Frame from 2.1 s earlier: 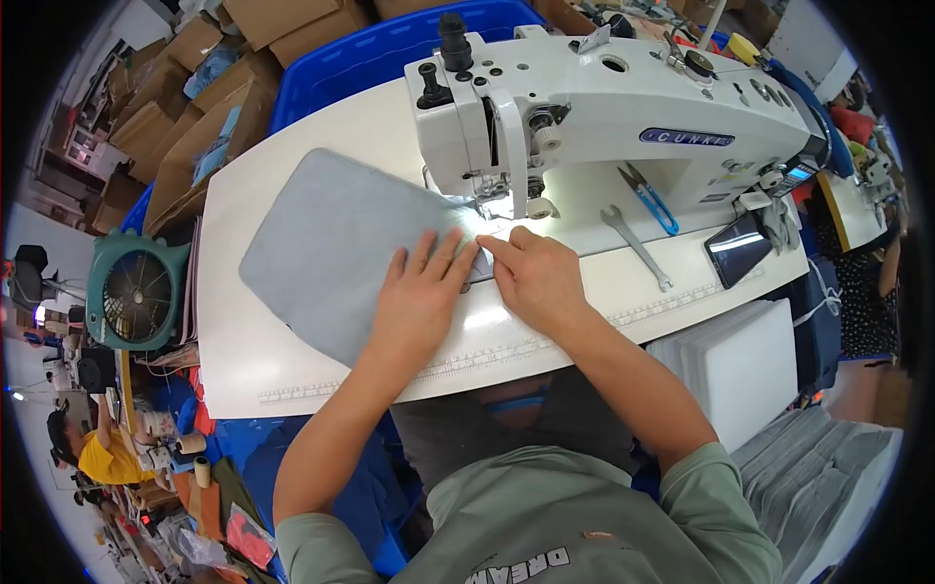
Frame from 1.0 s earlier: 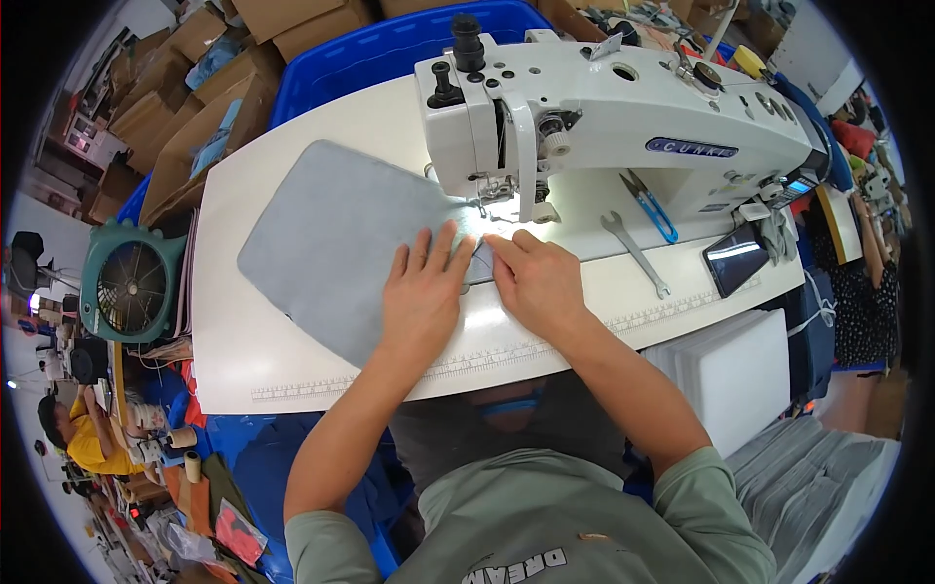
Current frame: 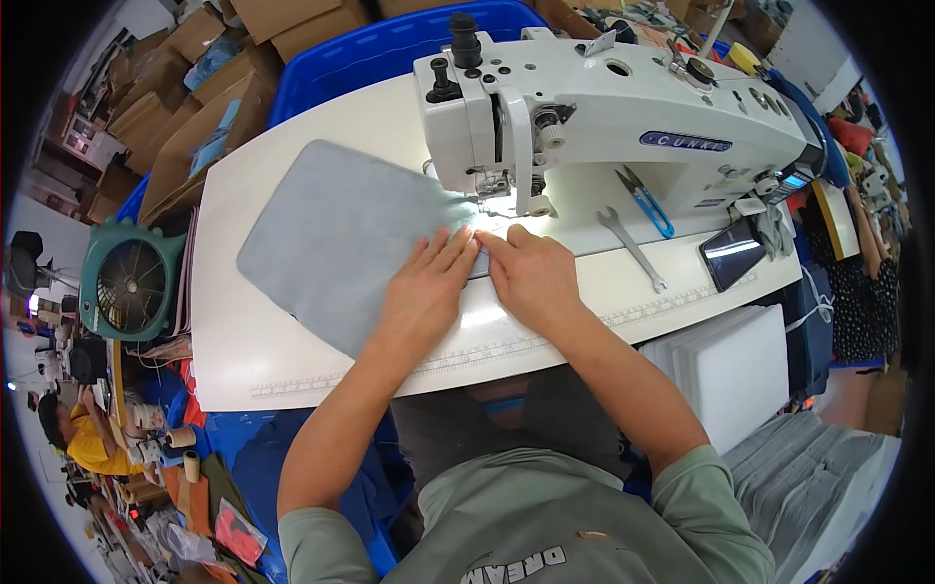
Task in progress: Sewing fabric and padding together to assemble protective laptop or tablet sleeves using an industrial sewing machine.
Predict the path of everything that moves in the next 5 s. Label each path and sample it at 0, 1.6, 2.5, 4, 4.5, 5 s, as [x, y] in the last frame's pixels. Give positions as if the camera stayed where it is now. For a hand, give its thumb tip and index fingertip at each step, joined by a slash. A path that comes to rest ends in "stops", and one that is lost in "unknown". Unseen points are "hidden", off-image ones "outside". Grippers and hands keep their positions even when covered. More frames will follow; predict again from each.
gray and navy fabric sleeve panel: [352, 245] [362, 295] [373, 294] [395, 312] [413, 307] [403, 303]
white foam padding sheet: [733, 371] [733, 371] [733, 371] [733, 371] [732, 373] [817, 380]
left hand: [448, 276]/[472, 239] [448, 292]/[439, 323] [261, 247]/[254, 253] [426, 346]/[434, 302] [417, 402]/[421, 362] [339, 315]/[342, 306]
right hand: [496, 257]/[484, 237] [504, 305]/[498, 280] [484, 309]/[468, 283] [563, 335]/[555, 316] [729, 320]/[747, 335] [766, 429]/[788, 406]

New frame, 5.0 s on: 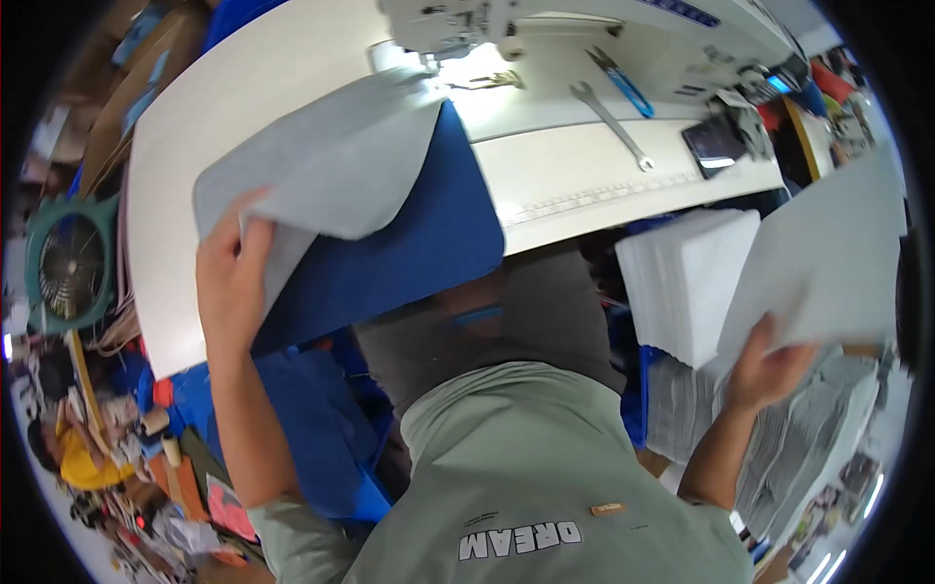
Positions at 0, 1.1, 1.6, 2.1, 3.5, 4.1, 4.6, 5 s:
gray and navy fabric sleeve panel: [348, 197] [334, 197] [334, 219] [342, 234] [355, 201] stops
white foam padding sheet: [818, 270] [354, 366] [336, 356] hidden hidden hidden hidden hidden
left hand: [273, 221]/[277, 213] [372, 309]/[385, 262] [205, 331]/[215, 339] [263, 380]/[289, 394] [427, 287]/[444, 230] [417, 289]/[448, 238] [436, 300]/[465, 256] [413, 297]/[470, 247]
right hand: [771, 319]/[792, 295] [406, 306]/[373, 302] [377, 331]/[350, 316] [359, 338]/[337, 322] [471, 273]/[468, 299] [460, 285]/[467, 313] [468, 274]/[464, 300] [474, 294]/[474, 300]

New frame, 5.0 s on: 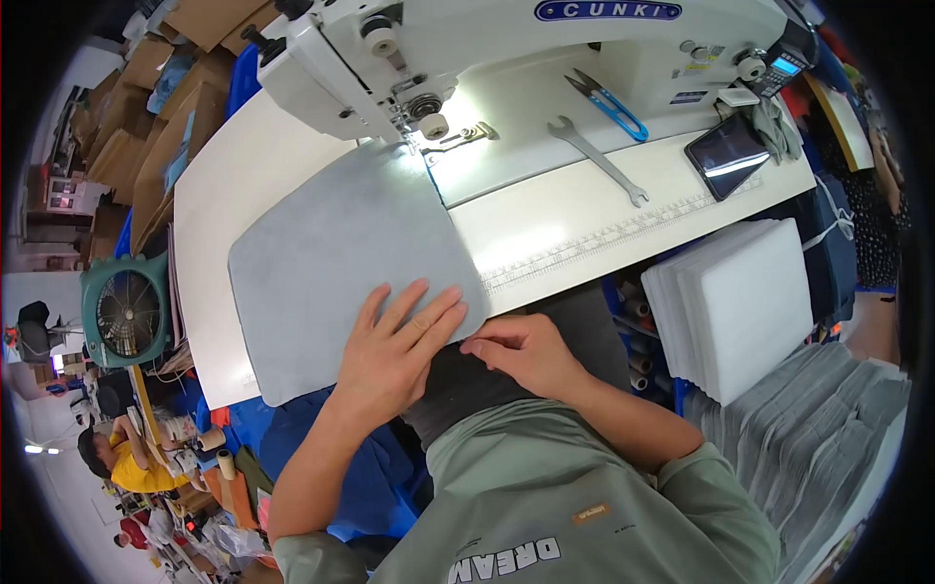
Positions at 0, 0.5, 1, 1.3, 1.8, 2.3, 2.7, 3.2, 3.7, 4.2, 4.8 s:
gray and navy fabric sleeve panel: [352, 266] [336, 266] [332, 263] [325, 261] [318, 229] [311, 215] [301, 183] [305, 181] [304, 188] [304, 188] [300, 180]
left hand: [413, 349]/[458, 305] [386, 342]/[424, 293] [429, 240]/[425, 203] [445, 227]/[433, 191] [430, 200]/[426, 172] [383, 258]/[431, 219] [374, 218]/[413, 187] [370, 224]/[389, 209] [385, 214]/[385, 194] [385, 224]/[402, 204] [351, 235]/[416, 196]
right hand: [470, 346]/[471, 351] [475, 326]/[462, 312] [475, 329]/[473, 318] [483, 321]/[479, 311] [462, 272]/[465, 269] [446, 242]/[453, 238] [434, 199]/[436, 195] [452, 185]/[437, 175] [452, 179]/[447, 176] [452, 179]/[448, 172] [446, 206]/[437, 196]

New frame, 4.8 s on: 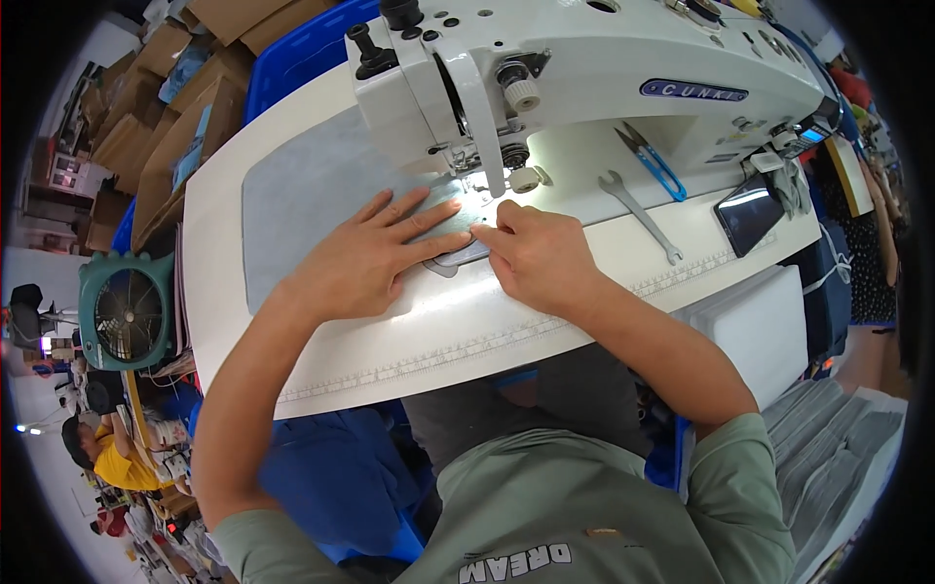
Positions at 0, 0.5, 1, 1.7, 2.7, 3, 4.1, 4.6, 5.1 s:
gray and navy fabric sleeve panel: [343, 204] [346, 206] [348, 211] [340, 209] [332, 242] [342, 266] [400, 328] stops
left hand: [392, 267]/[464, 235] [389, 259]/[459, 233] [410, 265]/[455, 244] [426, 258]/[466, 230] [431, 238]/[458, 202] [454, 239]/[453, 202] [453, 246]/[443, 247] [445, 270]/[449, 250] [480, 258]/[482, 223]
right hand: [495, 249]/[486, 237] [492, 248]/[487, 240] [495, 248]/[487, 238] [500, 241]/[481, 224] [501, 224]/[483, 204] [503, 214]/[491, 199] [491, 245]/[487, 227] [487, 396]/[500, 412] [510, 384]/[506, 412]

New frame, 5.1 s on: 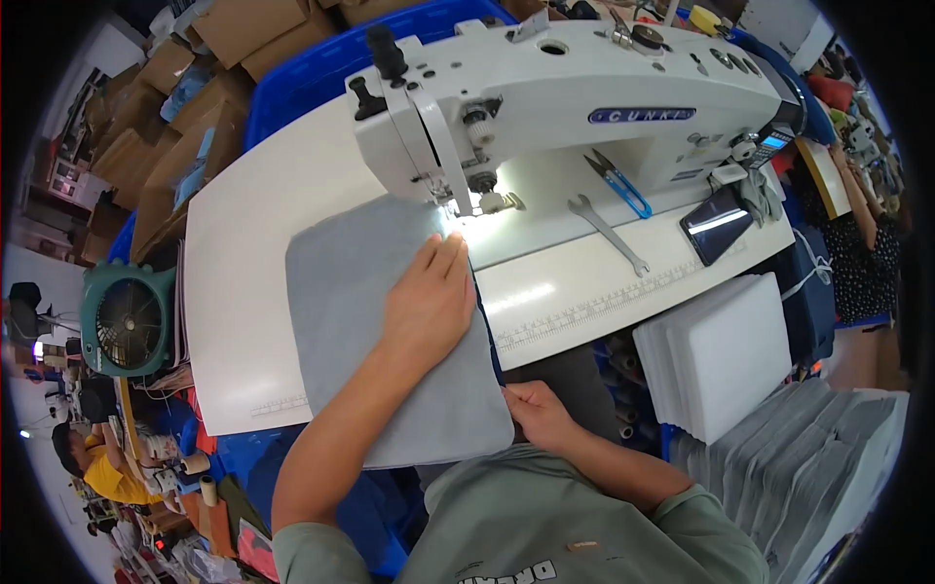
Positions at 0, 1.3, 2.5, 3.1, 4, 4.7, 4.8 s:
gray and navy fabric sleeve panel: [390, 336] [399, 343] [398, 336] [393, 327] [377, 280] [371, 251] [369, 246]
left hand: [465, 277]/[466, 245] [482, 438]/[493, 442] [478, 433]/[493, 440] [483, 327]/[479, 288] [469, 270]/[464, 245] [468, 259]/[465, 238] [464, 261]/[463, 237]
right hand: [495, 394]/[492, 422] [513, 418]/[496, 411] [506, 446]/[502, 432] [517, 436]/[511, 427] [492, 371]/[494, 367] [481, 326]/[491, 327] [477, 319]/[486, 320]

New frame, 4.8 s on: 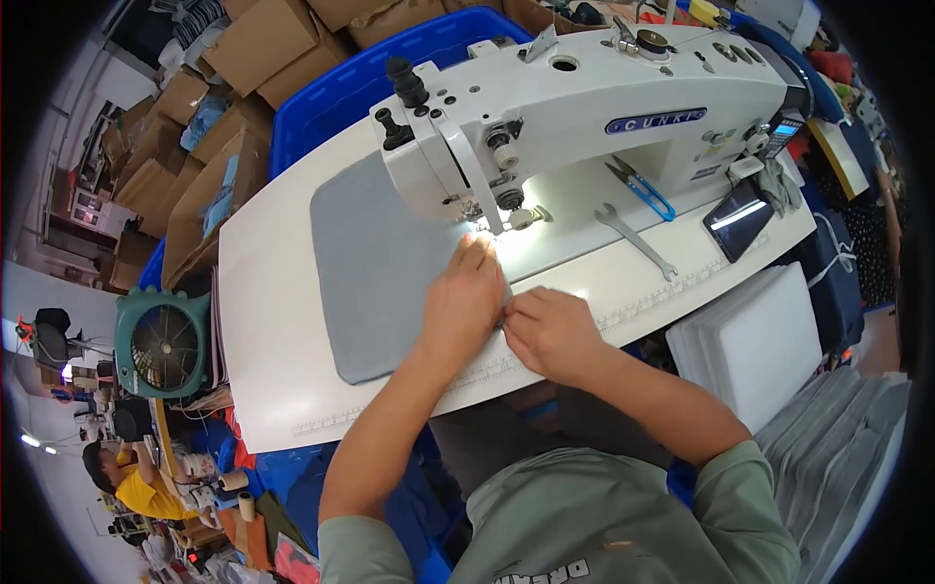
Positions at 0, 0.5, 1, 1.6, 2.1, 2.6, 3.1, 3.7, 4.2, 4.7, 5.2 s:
gray and navy fabric sleeve panel: [402, 266] [393, 254] [387, 218] [373, 230] [370, 275] [380, 306] [358, 225] [370, 110] hidden hidden hidden
left hand: [495, 274]/[492, 252] [458, 303]/[497, 273] [443, 285]/[480, 264] [448, 273]/[479, 243] [471, 275]/[473, 239] [490, 269]/[478, 243] [378, 312]/[374, 260] [350, 165]/[341, 137] [390, 185]/[381, 165] [364, 237]/[369, 241] [322, 241]/[329, 282]
right hand: [510, 331]/[519, 331] [505, 308]/[509, 306] [498, 277]/[500, 271] [507, 262]/[502, 250] [509, 255]/[504, 242] [509, 260]/[510, 254] [502, 264]/[495, 255] [498, 275]/[485, 270] [479, 266]/[475, 262] [524, 291]/[518, 288] [513, 297]/[508, 293]

